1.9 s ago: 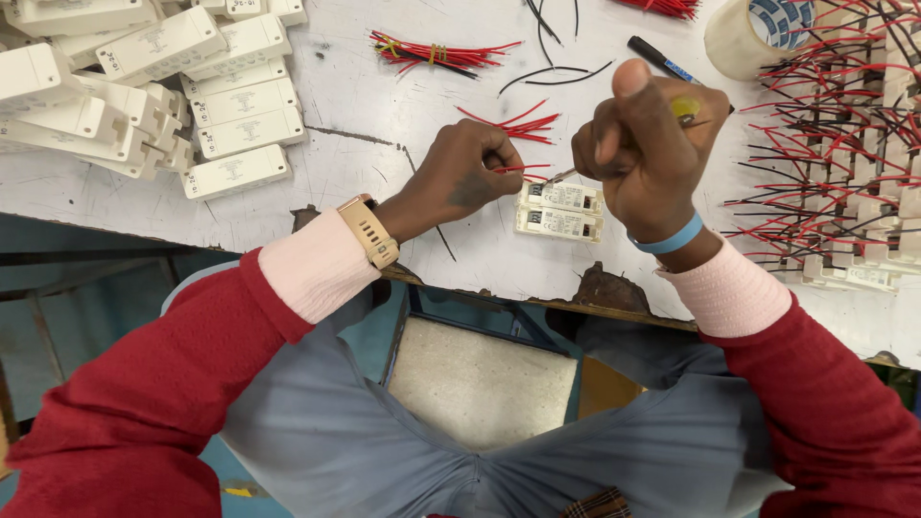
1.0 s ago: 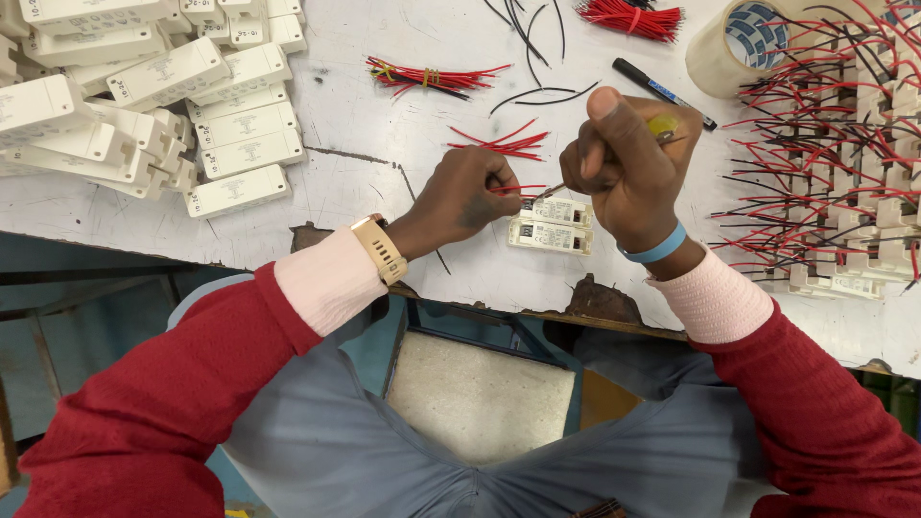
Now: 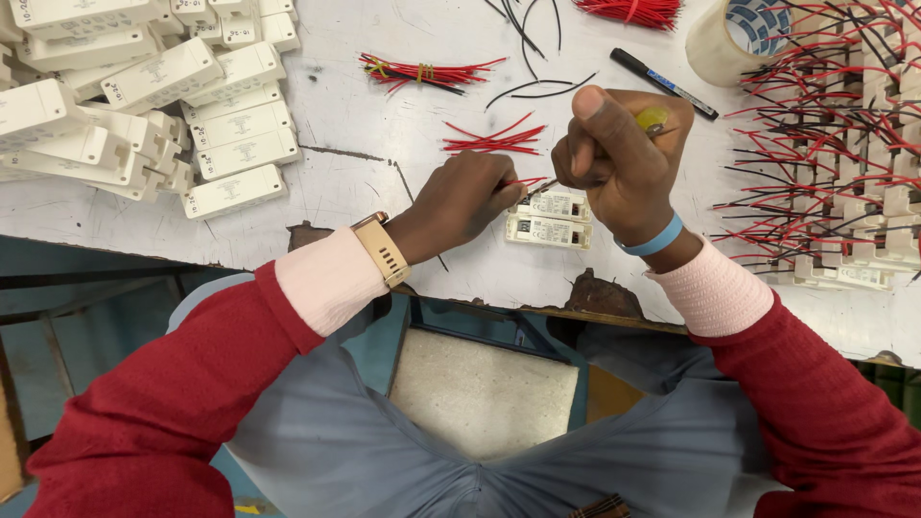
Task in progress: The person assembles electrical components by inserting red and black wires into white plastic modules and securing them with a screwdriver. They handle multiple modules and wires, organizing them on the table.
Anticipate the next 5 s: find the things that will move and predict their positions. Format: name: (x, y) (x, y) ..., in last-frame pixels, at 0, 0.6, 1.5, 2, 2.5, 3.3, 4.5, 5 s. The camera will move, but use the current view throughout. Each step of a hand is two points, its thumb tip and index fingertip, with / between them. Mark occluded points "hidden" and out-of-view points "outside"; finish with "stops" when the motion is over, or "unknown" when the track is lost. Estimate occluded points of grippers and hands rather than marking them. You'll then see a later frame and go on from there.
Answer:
yellow-handled screwdriver: (596, 155) (662, 171) (613, 183) (606, 185) (600, 184) (602, 185) (602, 186) (584, 191)
short red wire: (494, 189) (467, 183) stops
short red wire: (527, 180) (520, 126) (528, 204) (527, 203) (529, 204) (525, 212) (531, 204) (528, 200)
left hand: (522, 193)/(501, 198) (515, 154)/(515, 147) (518, 210)/(512, 209) (517, 212)/(508, 209) (524, 214)/(506, 214) (515, 222)/(513, 217) (528, 219)/(514, 211) (518, 224)/(503, 220)
right hand: (592, 97)/(598, 170) (710, 113)/(684, 185) (610, 141)/(596, 183) (601, 139)/(611, 203) (596, 140)/(604, 199) (594, 143)/(606, 204) (598, 143)/(614, 203) (552, 183)/(560, 206)

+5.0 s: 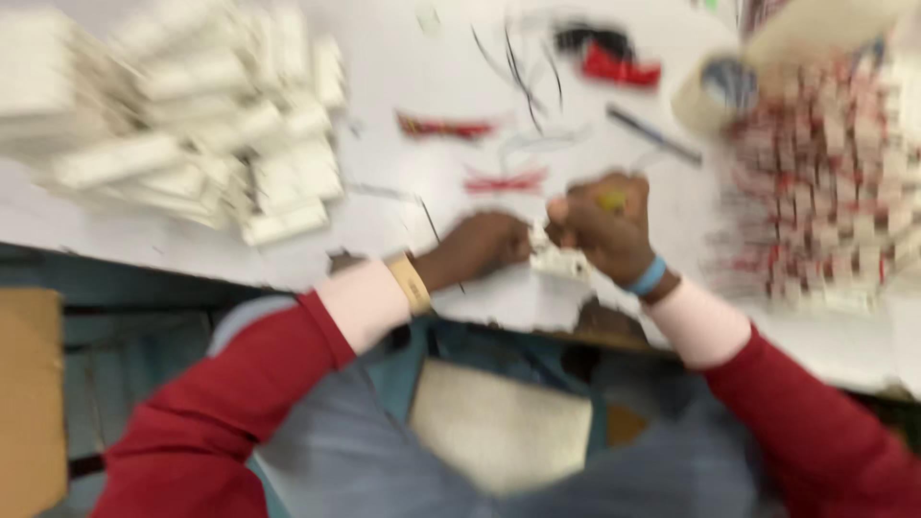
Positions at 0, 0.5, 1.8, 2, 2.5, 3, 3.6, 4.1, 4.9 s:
yellow-handled screwdriver: (590, 219) (696, 223) (607, 238) (614, 232) (627, 231) (671, 239) (646, 242) (621, 197) (593, 209)
white plastic module: (560, 262) (575, 268) (544, 250) stops
short red wire: (539, 231) (536, 231) (519, 171) (539, 184) (547, 204) (572, 174) (537, 164) (516, 220) (506, 225)
left hand: (533, 252)/(519, 249) (546, 245)/(529, 236) (539, 186)/(532, 191) (542, 200)/(537, 200) (550, 207)/(545, 205) (489, 115)/(498, 130) (542, 168)/(548, 173) (525, 238)/(522, 232) (515, 237)/(511, 228)
right hand: (560, 210)/(568, 232) (666, 184)/(667, 235) (553, 238)/(561, 211) (561, 220)/(568, 197) (579, 216)/(589, 209) (614, 209)/(625, 205) (588, 217)/(603, 227) (688, 123)/(670, 193) (629, 149)/(626, 212)

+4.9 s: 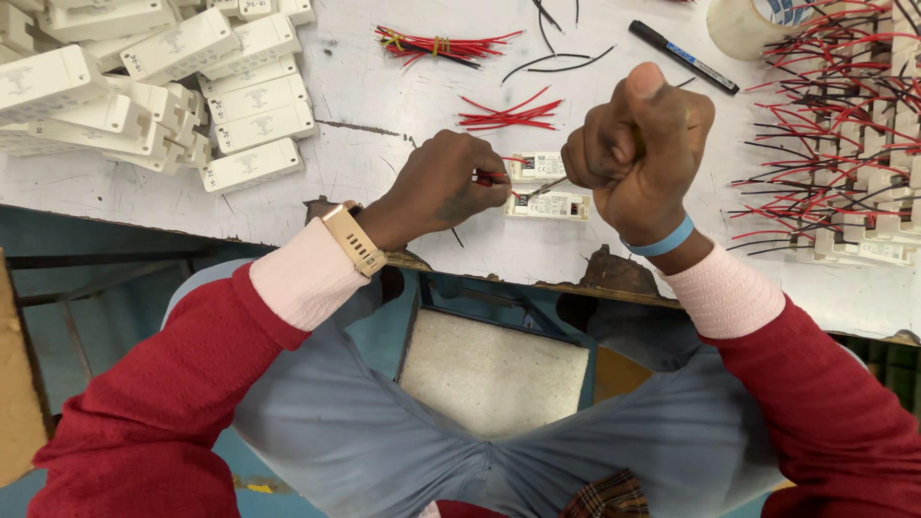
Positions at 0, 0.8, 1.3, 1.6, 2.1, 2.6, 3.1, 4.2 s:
yellow-handled screwdriver: (604, 161) (588, 161) (678, 123) (622, 194) (646, 101) (621, 125) (587, 158) (587, 112)
short black wire: (545, 59) (545, 59) (545, 59) (545, 59) (545, 59) (549, 63) (539, 83) (506, 156)
short black wire: (573, 66) (573, 66) (573, 66) (573, 66) (552, 75) (554, 94) (546, 73) hidden
left hand: (508, 193)/(503, 182) (507, 201)/(506, 195) (494, 164)/(485, 160) (442, 94)/(458, 71) (447, 74)/(472, 53) (535, 95)/(544, 73) (538, 100)/(548, 87) (505, 163)/(495, 162)
right hand: (656, 82)/(643, 162) (600, 107)/(612, 173) (630, 120)/(642, 170) (577, 203)/(593, 189) (573, 91)/(574, 80) (568, 119)/(571, 125) (535, 160)/(534, 171) (596, 32)/(625, 116)

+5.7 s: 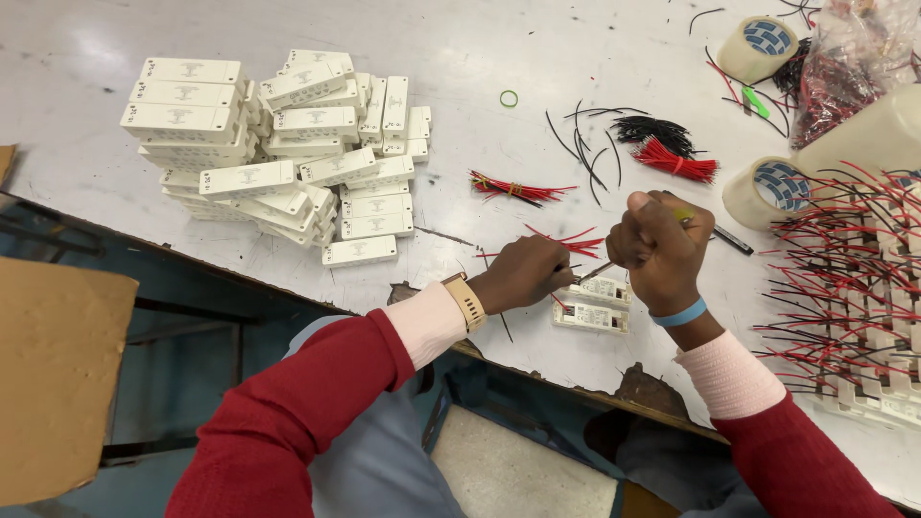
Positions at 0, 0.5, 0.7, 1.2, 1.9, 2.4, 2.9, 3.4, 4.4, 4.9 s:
yellow-handled screwdriver: (636, 249) (688, 264) (690, 279) (639, 274) (627, 269) (637, 268) (665, 322) (663, 317) outside outside
white plastic module: (596, 289) (596, 289) (596, 289) (596, 289) (596, 289) (596, 289) (599, 287) (588, 286) outside hidden
white plastic module: (590, 317) (590, 317) (590, 317) (590, 317) (590, 317) (590, 317) (591, 311) (585, 306) outside hidden
short red wire: (509, 240) (509, 240) (509, 240) (509, 240) (509, 240) (509, 240) (538, 257) (561, 271) hidden hidden
short black wire: (570, 270) (543, 238) (543, 238) (543, 238) (543, 238) (543, 238) hidden hidden hidden hidden
short black wire: hidden hidden (563, 260) (561, 294) (558, 297) (557, 300) hidden hidden hidden hidden
left hand: (568, 276)/(552, 275) (560, 249)/(561, 246) (559, 263)/(562, 258) (552, 294)/(550, 292) (553, 295)/(548, 293) (555, 293)/(547, 288) (557, 269)/(561, 271) (544, 290)/(537, 288) (465, 279)/(464, 237) (421, 254)/(437, 211)
right hand: (643, 199)/(663, 243) (738, 203)/(733, 266) (725, 223)/(722, 284) (663, 225)/(675, 284) (635, 223)/(656, 276) (651, 219)/(666, 272) (593, 336)/(597, 275) (594, 330)/(594, 275) outside outside

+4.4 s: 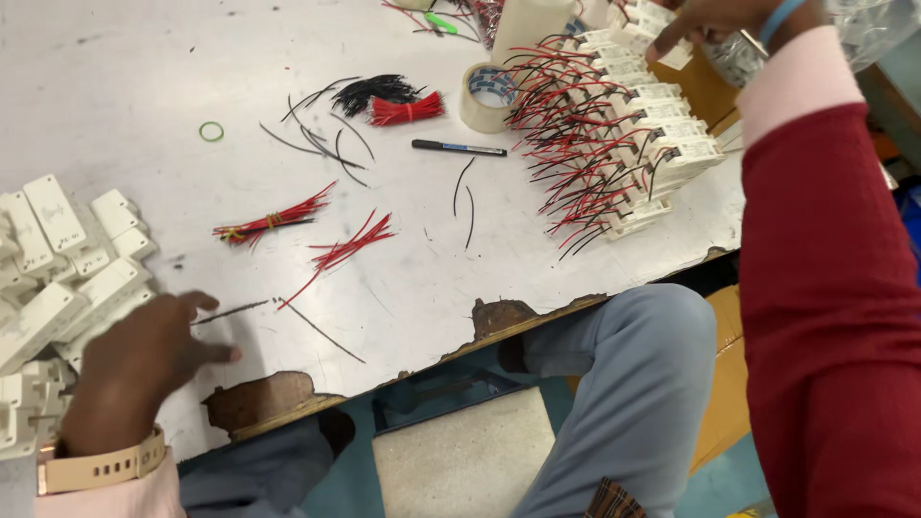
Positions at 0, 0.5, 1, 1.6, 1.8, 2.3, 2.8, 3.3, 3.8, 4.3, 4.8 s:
yellow-handled screwdriver: (597, 97) (676, 14) outside (665, 321) (584, 329) (467, 327) (471, 324) (448, 312) (473, 301) (468, 289) (440, 275)
white plastic module: hidden hidden hidden (136, 336) (150, 330) (173, 328) (235, 325) (319, 297) (375, 310) (375, 304) (376, 299)
white plastic module: hidden hidden hidden (127, 308) (134, 308) (152, 310) (209, 315) (300, 273) (371, 286) (370, 280) (371, 278)
white plastic module: hidden hidden hidden (108, 287) hidden hidden hidden (281, 252) (367, 263) stops
left hand: (235, 352)/(209, 308) (167, 358)/(156, 300) (156, 356)/(139, 285) (161, 358)/(105, 313) (180, 349)/(131, 290) (187, 364)/(132, 289) (243, 362)/(179, 292) (327, 298)/(282, 219) (387, 334)/(351, 250) (371, 346)/(350, 242) (378, 339)/(359, 238)
right hand: (653, 65)/(677, 21) (655, 73)/(639, 35) (623, 37)/outside (518, 471)/(493, 426) (492, 469)/(456, 423) (414, 360)/(397, 341) (413, 367)/(403, 349) (396, 344)/(393, 300) (404, 325)/(401, 276) (411, 309)/(403, 267) (416, 308)/(387, 239)

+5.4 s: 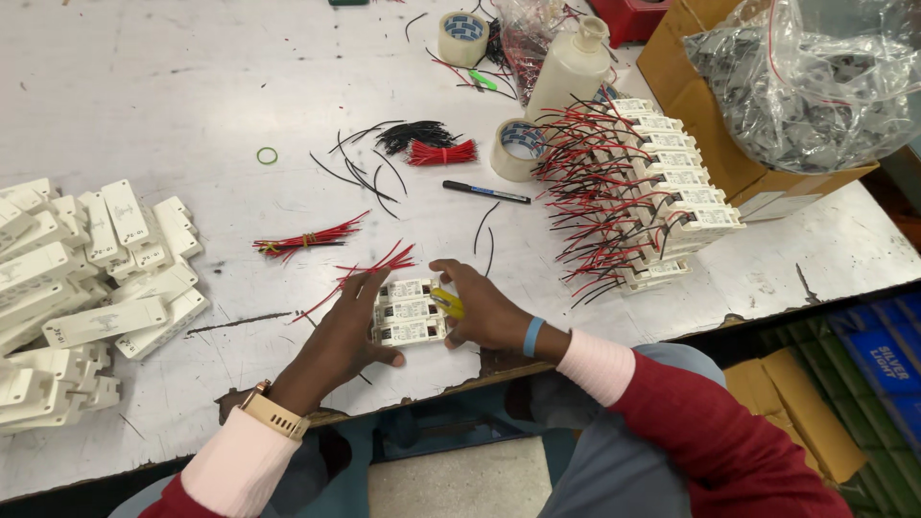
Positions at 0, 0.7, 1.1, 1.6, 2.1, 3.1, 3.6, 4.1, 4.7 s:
yellow-handled screwdriver: (460, 309) (476, 279) (473, 282) (477, 273) (463, 261) (399, 245) (396, 247) (391, 242) (399, 248)
small bunch of red wires: hidden (364, 269) (379, 266) (369, 249) (415, 270) (360, 289) (371, 285) (373, 287) (372, 306)
left hand: (401, 367)/(390, 269) (363, 290)/(345, 255) (365, 272)/(361, 273) (361, 262)/(355, 259) (408, 286)/(415, 273) (369, 297)/(362, 298) (373, 301)/(359, 303) (376, 300)/(366, 302) (370, 308)/(369, 307)
right hand: (448, 343)/(431, 267) (453, 312)/(451, 287) (447, 309)/(451, 293) (442, 293)/(447, 280) (424, 268)/(425, 269) (395, 190)/(432, 236) (375, 196)/(420, 229) (370, 198)/(417, 233) (380, 198)/(427, 239)

